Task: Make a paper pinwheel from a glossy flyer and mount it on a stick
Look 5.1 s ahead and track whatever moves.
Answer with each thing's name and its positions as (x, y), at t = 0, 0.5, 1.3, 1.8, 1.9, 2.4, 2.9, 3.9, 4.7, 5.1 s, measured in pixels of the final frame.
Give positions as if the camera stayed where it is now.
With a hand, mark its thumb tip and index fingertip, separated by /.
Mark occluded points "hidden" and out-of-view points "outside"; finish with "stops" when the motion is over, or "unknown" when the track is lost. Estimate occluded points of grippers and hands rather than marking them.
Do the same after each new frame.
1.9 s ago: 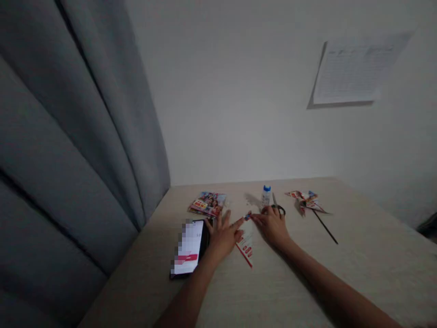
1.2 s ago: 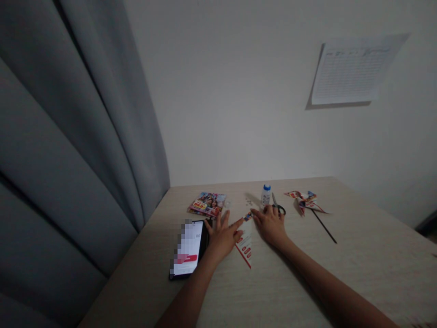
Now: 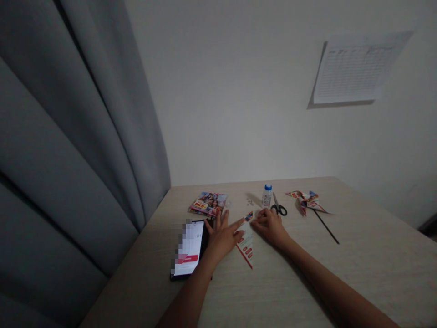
right hand: (253, 222)/(255, 223) (256, 217)/(252, 213) (253, 225)/(253, 225) (254, 217)/(253, 217) (255, 216)/(253, 215) (256, 216)/(253, 212) (253, 229)/(254, 229) (253, 220)/(252, 220) (254, 237)/(254, 235) (252, 228)/(252, 227)

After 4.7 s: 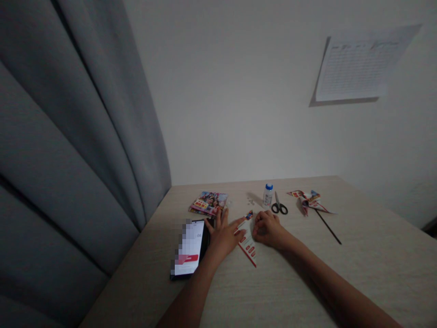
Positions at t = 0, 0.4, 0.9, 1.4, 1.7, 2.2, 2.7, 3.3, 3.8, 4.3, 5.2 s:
square glossy flyer sheet: (247, 235) (246, 232) (247, 231) (245, 223) (246, 222) (245, 222) (245, 222) (246, 221) (243, 225) (238, 227) (237, 229)
right hand: (255, 236)/(255, 235) (253, 227)/(252, 227) (257, 239)/(255, 236) (253, 229)/(253, 229) (252, 230)/(253, 229) (256, 242)/(254, 239) (257, 250)/(254, 246) (254, 232)/(253, 230) (254, 233)/(248, 227) (251, 234)/(246, 229) (259, 222)/(254, 217)

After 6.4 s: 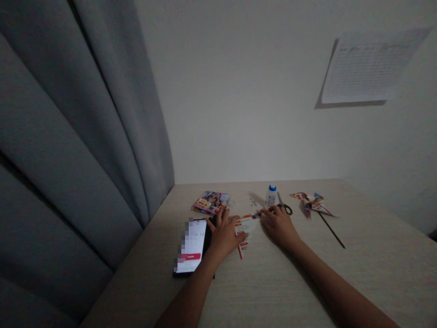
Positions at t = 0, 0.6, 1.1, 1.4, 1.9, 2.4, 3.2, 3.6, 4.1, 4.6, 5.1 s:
square glossy flyer sheet: (243, 230) (246, 226) (251, 224) (250, 223) (250, 222) (249, 223) (251, 222) (254, 222) (252, 227) stops
left hand: (246, 235)/(240, 219) (240, 226)/(234, 219) (238, 228)/(235, 223) (235, 227)/(237, 225) (236, 226)/(239, 226) (240, 223)/(241, 225) (240, 231)/(237, 220) (237, 234)/(237, 222) (231, 232)/(237, 222) (248, 231)/(248, 220) (248, 233)/(248, 220)
right hand: (263, 221)/(260, 212) (257, 227)/(255, 217) (260, 226)/(253, 221) (259, 228)/(254, 225) (256, 237)/(254, 226) (256, 236)/(253, 230) (261, 222)/(262, 222) (267, 221)/(261, 215) (267, 225)/(264, 224) (262, 230)/(249, 220) (258, 235)/(251, 220)

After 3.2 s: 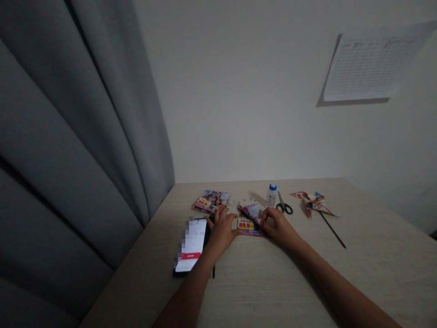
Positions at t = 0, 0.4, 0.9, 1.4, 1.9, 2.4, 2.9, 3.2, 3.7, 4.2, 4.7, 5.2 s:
left hand: (240, 230)/(237, 219) (237, 233)/(237, 221) (231, 231)/(237, 221) (248, 231)/(248, 220) (248, 232)/(248, 219) (248, 233)/(247, 219) (249, 245)/(249, 225) (249, 248)/(249, 228) (250, 242)/(249, 228) (248, 234)/(249, 228) (246, 230)/(248, 227) (248, 228)/(248, 227)
right hand: (262, 221)/(263, 221) (268, 220)/(261, 214) (267, 225)/(265, 223) (262, 229)/(249, 219) (258, 234)/(251, 219) (259, 235)/(251, 219) (260, 239)/(254, 230) (262, 247)/(254, 230) (264, 251)/(255, 230) (263, 243)/(257, 235) (260, 231)/(261, 236) (259, 232)/(261, 234)

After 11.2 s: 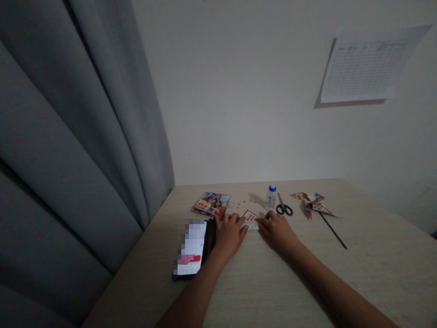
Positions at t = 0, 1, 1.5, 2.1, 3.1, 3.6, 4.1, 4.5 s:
right hand: (260, 224)/(257, 220) (260, 224)/(256, 221) (260, 225)/(257, 221) (260, 227)/(258, 221) (261, 229)/(262, 217) (270, 229)/(268, 217) (276, 226)/(269, 215) (275, 223)/(269, 213)

